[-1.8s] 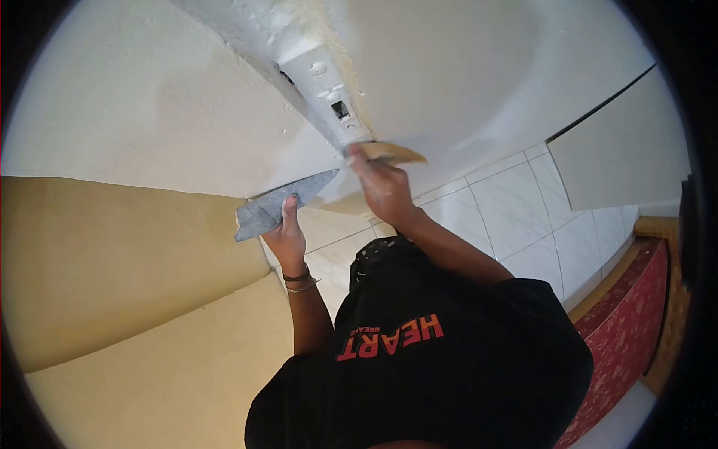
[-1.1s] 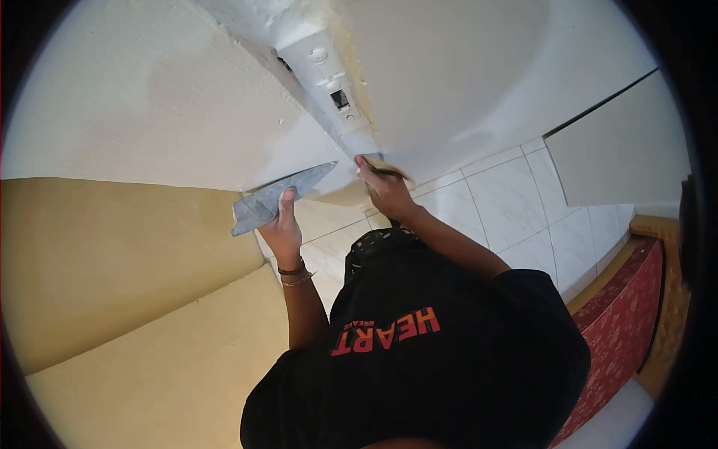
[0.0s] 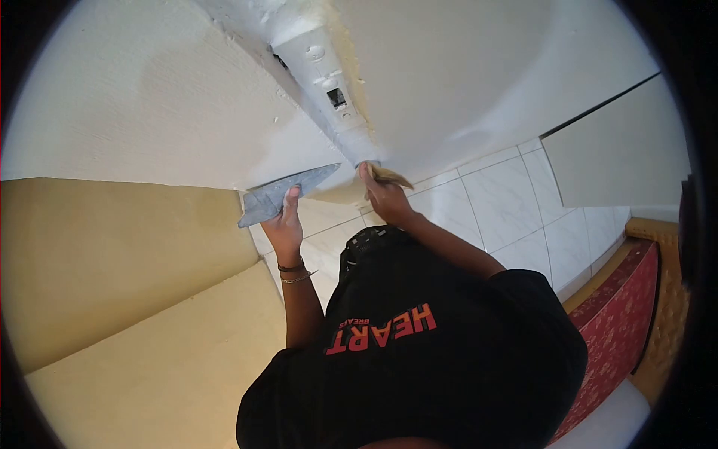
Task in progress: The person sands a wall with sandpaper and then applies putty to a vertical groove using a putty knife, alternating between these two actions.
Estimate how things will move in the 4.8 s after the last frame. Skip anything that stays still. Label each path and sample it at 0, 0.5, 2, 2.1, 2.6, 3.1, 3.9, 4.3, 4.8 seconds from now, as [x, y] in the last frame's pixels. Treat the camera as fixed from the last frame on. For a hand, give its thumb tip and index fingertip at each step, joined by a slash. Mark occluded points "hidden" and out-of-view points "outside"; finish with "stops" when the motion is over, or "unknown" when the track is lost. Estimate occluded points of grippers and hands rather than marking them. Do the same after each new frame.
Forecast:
larger grey sandpaper sheet with tan backing: [282, 195] [282, 195] [335, 215] [336, 222] [346, 212] [269, 232] [262, 245] stops
smaller grey sandpaper sheet with tan backing: [384, 176] [387, 175] [309, 180] [315, 179] [370, 246] [364, 215] [321, 177] [313, 178] [341, 180]
left hand: [294, 188]/[285, 181] [294, 186]/[287, 183] [314, 217]/[320, 202] [317, 216]/[323, 200] [330, 217]/[336, 205] [244, 236]/[255, 228] [242, 254]/[251, 244] stops
right hand: [375, 187]/[364, 164] [376, 193]/[369, 167] [357, 198]/[343, 192] [358, 203]/[345, 200] [367, 201]/[359, 185] [364, 201]/[355, 206] [313, 176]/[319, 167] [304, 178]/[315, 168] [329, 172]/[344, 164]

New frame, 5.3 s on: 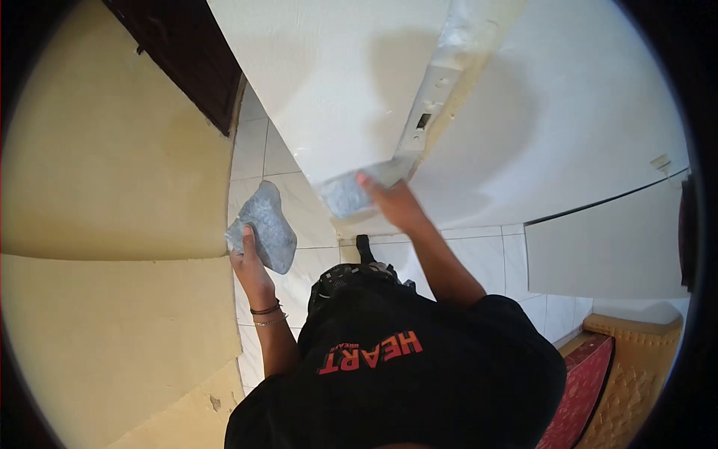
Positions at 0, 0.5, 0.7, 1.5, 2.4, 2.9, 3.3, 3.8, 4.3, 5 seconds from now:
larger grey sandpaper sheet with tan backing: [265, 228] [262, 231] [261, 229] [260, 230] [259, 231] [282, 255] [306, 262] [301, 259] [294, 261] [290, 148]
smaller grey sandpaper sheet with tan backing: [361, 187] [355, 174] [345, 201] [319, 181] [347, 172] [357, 190] [316, 210] [303, 205] [283, 215] [242, 242]
left hand: [244, 228]/[251, 222] [242, 230]/[255, 225] [241, 228]/[255, 223] [242, 228]/[253, 223] [244, 228]/[255, 226] [260, 246]/[274, 229] [302, 252]/[307, 247] [301, 247]/[304, 242] [290, 240]/[284, 238] [236, 231]/[233, 222]
right hand: [361, 174]/[367, 170] [346, 169]/[348, 175] [342, 181]/[352, 182] [303, 179]/[318, 178] [338, 166]/[348, 177] [333, 195]/[347, 192] [309, 259]/[296, 238] [314, 243]/[306, 220] [311, 267]/[313, 248] [285, 141]/[309, 167]

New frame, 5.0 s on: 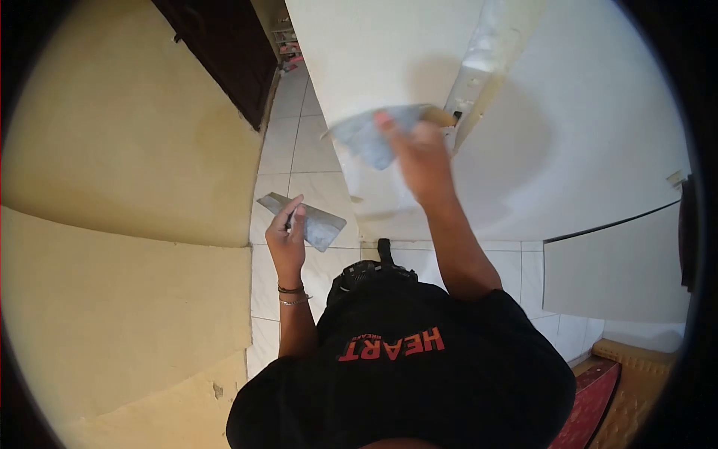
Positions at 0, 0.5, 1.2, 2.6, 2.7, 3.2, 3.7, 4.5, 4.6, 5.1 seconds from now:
larger grey sandpaper sheet with tan backing: [379, 132] [381, 159] [391, 188] [329, 221] [323, 213] [369, 216] [368, 218] [329, 206] [327, 210] [319, 216]
smaller grey sandpaper sheet with tan backing: [304, 220] [305, 221] [307, 213] [295, 225] [290, 224] [407, 211] [400, 224] [440, 185] [428, 200] [425, 204]
left hand: [301, 208]/[296, 199] [301, 208]/[299, 201] [301, 216]/[291, 204] [314, 221]/[324, 225] [317, 220]/[324, 225] [351, 223]/[358, 225] [350, 221]/[356, 221] [317, 211]/[323, 207] [316, 214]/[322, 210] [310, 218]/[315, 218]
right hand: [378, 125]/[392, 152] [363, 144]/[400, 162] [382, 182]/[400, 192] [337, 213]/[335, 223] [343, 222]/[340, 224] [392, 220]/[366, 227] [396, 230]/[376, 231] [428, 185]/[438, 192] [420, 197]/[429, 204] [414, 204]/[421, 209]

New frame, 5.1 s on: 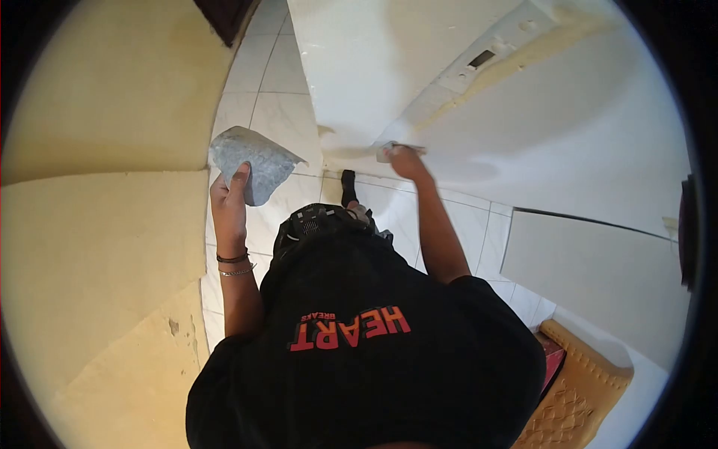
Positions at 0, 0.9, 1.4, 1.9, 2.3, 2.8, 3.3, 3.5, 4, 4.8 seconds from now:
smaller grey sandpaper sheet with tan backing: [398, 152] [397, 127] [417, 96] [417, 104] [376, 137] [334, 108] [346, 84] [359, 50] [338, 96] [355, 82]
right hand: [384, 149]/[392, 156] [385, 118]/[395, 129] [414, 85]/[424, 99] [393, 92]/[422, 99] [382, 123]/[387, 117] [364, 117]/[346, 112] [386, 61]/[331, 52] [397, 45]/[347, 30] [357, 69]/[354, 65] [357, 83]/[371, 70]

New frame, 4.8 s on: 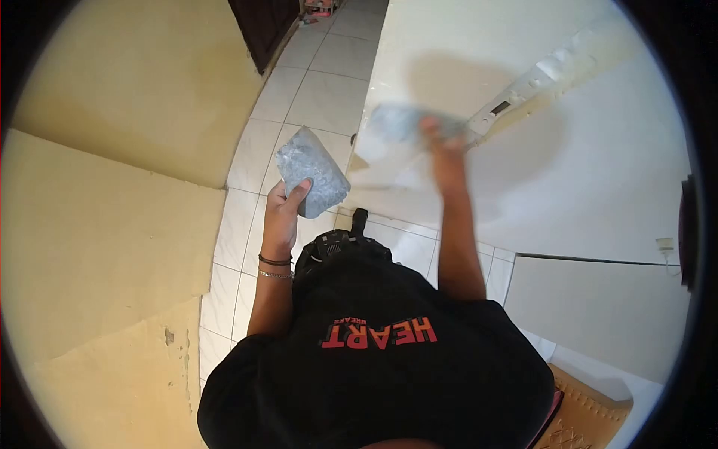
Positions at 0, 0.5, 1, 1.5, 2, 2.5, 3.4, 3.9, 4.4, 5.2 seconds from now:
larger grey sandpaper sheet with tan backing: [312, 172] [310, 182] [337, 194] [344, 207] [379, 201] [520, 218] [612, 200] [583, 170] [604, 192] [627, 190]
smaller grey sandpaper sheet with tan backing: [413, 126] [390, 153] [369, 196] [350, 198] [329, 201] [320, 189] [323, 185] [320, 187] [322, 191] [324, 193]
left hand: [306, 182]/[312, 174] [303, 180]/[308, 172] [326, 196]/[334, 192] [339, 204]/[345, 201] [324, 193]/[327, 188] [313, 187]/[319, 177] [307, 175]/[320, 165] [303, 177]/[315, 166] [300, 174]/[316, 160] [309, 179]/[322, 168]
right hand: [418, 127]/[424, 118] [399, 148]/[406, 142] [365, 191]/[347, 195] [386, 177]/[371, 177] [399, 178]/[390, 174] [518, 219]/[523, 222] [588, 172]/[612, 183] [567, 155]/[596, 167] [591, 176]/[608, 185] [610, 170]/[630, 175]

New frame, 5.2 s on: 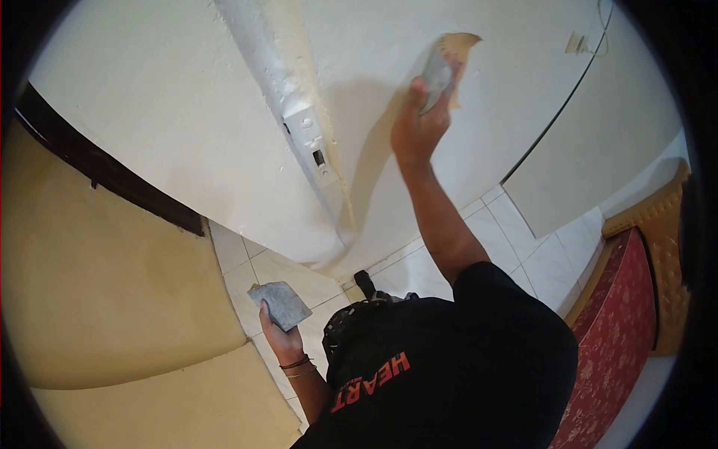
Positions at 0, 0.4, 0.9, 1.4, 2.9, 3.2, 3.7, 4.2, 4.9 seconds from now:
larger grey sandpaper sheet with tan backing: [445, 73] [431, 73] [449, 67] [457, 68] [401, 1] outside [348, 48] [384, 11] [348, 86]
right hand: [411, 85]/[435, 60] [410, 89]/[432, 59] [423, 84]/[438, 57] [424, 81]/[460, 59] [357, 23]/outside [359, 25]/outside [324, 79]/[328, 34] [336, 49]/[353, 3] [332, 111]/[354, 65]

